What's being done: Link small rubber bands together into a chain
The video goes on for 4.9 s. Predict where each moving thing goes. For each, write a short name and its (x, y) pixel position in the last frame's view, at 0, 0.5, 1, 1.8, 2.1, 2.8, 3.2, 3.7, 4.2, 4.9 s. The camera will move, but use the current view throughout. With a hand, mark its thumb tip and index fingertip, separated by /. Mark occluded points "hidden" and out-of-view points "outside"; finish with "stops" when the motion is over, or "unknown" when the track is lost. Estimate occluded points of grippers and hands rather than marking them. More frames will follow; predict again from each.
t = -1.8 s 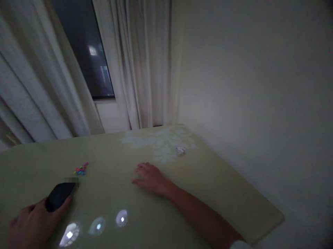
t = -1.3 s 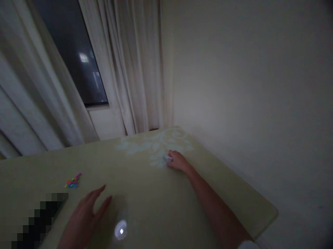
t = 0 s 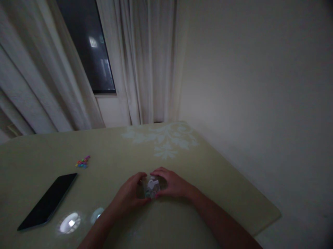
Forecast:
small clear plastic box: (151, 189) (152, 188) (142, 176) (144, 172) (136, 168) (131, 171) stops
clear lid with white sticker: (153, 183) (162, 168) (178, 158) stops
bunch of small pastel rubber bands: (151, 192) (152, 190) (142, 178) (145, 183) (145, 183) (144, 182) (145, 183) (145, 182) (152, 185) (147, 179)
left hand: (147, 197)/(147, 177) (147, 195)/(147, 172) (140, 182)/(141, 168) (132, 181)/(146, 168) (134, 176)/(138, 162) (135, 182)/(137, 175) (146, 184)/(149, 180) (145, 181)/(147, 182) (141, 180)/(145, 177) (146, 186)/(146, 172)
right hand: (155, 201)/(149, 175) (159, 179)/(160, 162) (161, 171)/(162, 160) (147, 192)/(149, 176) (145, 191)/(148, 170) (146, 188)/(139, 182) (149, 184)/(144, 182) (147, 179)/(146, 181) (150, 177)/(146, 176) (148, 186)/(145, 174)

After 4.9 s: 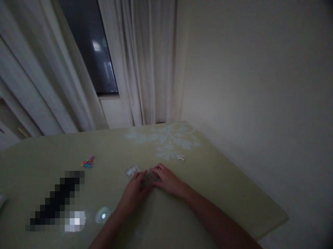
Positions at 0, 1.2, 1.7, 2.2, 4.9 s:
left hand: (149, 186)/(148, 172) (138, 187)/(141, 176) (131, 207)/(135, 192) (134, 194)/(138, 189) (149, 181)/(151, 180)
right hand: (151, 186)/(148, 174) (150, 185)/(151, 167) (145, 185)/(144, 173) (145, 186)/(144, 176) unknown

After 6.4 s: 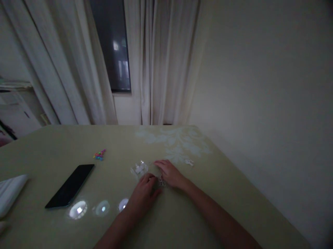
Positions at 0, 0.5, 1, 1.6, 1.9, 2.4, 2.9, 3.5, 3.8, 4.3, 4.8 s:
small clear plastic box: (139, 169) (139, 169) (139, 169) (139, 169) (139, 169) (146, 168) (150, 169) (156, 173) stops
bunch of small pastel rubber bands: (161, 183) (161, 186) (161, 183) (163, 185) (163, 185) (162, 183) (160, 190) (163, 189) (165, 191) (169, 193) (169, 193)
left hand: (160, 189)/(160, 182) (153, 191)/(157, 183) (160, 185)/(164, 183) (156, 182)/(159, 176) (145, 173)/(144, 171) (144, 173)/(146, 174) (147, 175)/(150, 174) (153, 192)/(157, 188) (158, 189)/(161, 188) (155, 187)/(159, 185) (156, 187)/(159, 186)
right hand: (161, 170)/(152, 165) (166, 185)/(157, 178) (162, 184)/(158, 184) (165, 177)/(160, 175) (168, 177)/(162, 174) (155, 191)/(157, 171) (153, 200)/(150, 182) (160, 193)/(157, 189) (159, 189)/(156, 187) (165, 181)/(160, 180) (165, 182)/(162, 179)

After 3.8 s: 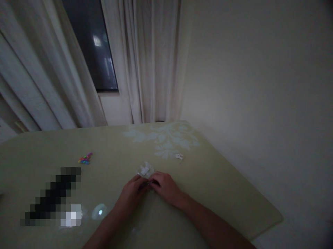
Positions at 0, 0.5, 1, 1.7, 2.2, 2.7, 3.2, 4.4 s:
left hand: (148, 186)/(152, 184) (145, 184)/(150, 182) (146, 184)/(150, 183) (148, 182)/(151, 179) (140, 178)/(145, 175) (147, 193)/(149, 188) (146, 186)/(150, 187) (150, 185)/(152, 186)
right hand: (150, 185)/(147, 184) (155, 177)/(151, 177) (155, 178)/(152, 176) (163, 186)/(160, 178) (159, 189)/(153, 183) (154, 194)/(151, 185) (153, 191)/(154, 190) (150, 190)/(150, 184)

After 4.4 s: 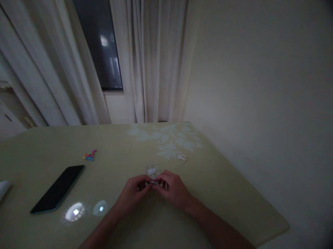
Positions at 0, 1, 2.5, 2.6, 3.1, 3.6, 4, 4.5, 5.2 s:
pale rubber band chain: (153, 183) (156, 186) (158, 185) (157, 185) (163, 195) (162, 188) (168, 180) (164, 180) (162, 186)
left hand: (152, 184)/(154, 185) (155, 192)/(154, 193) (154, 186)/(151, 190) (154, 185)/(150, 189) (157, 187)/(155, 191) (160, 194)/(158, 198) (153, 184)/(154, 186) (152, 190)/(155, 192) (153, 180)/(153, 184)
right hand: (152, 190)/(153, 184) (158, 186)/(160, 185) (164, 182)/(162, 186) (162, 184)/(161, 187) (157, 194)/(159, 190) (160, 180)/(160, 181) (162, 172)/(160, 174) (156, 178)/(158, 178) (155, 182)/(155, 183)

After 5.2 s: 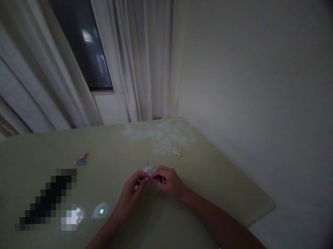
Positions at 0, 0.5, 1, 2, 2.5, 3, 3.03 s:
pale rubber band chain: (158, 182) (167, 169) (163, 174) (159, 182) (161, 176) stops
left hand: (149, 178)/(150, 182) (150, 181)/(153, 182) (150, 185)/(153, 186) (150, 178)/(150, 181) (153, 182)/(153, 184) (153, 187)/(155, 190) (153, 186)/(154, 189)
right hand: (152, 179)/(151, 180) (163, 163)/(161, 164) (158, 167)/(158, 173) (152, 179)/(151, 180) (157, 171)/(155, 172) stops

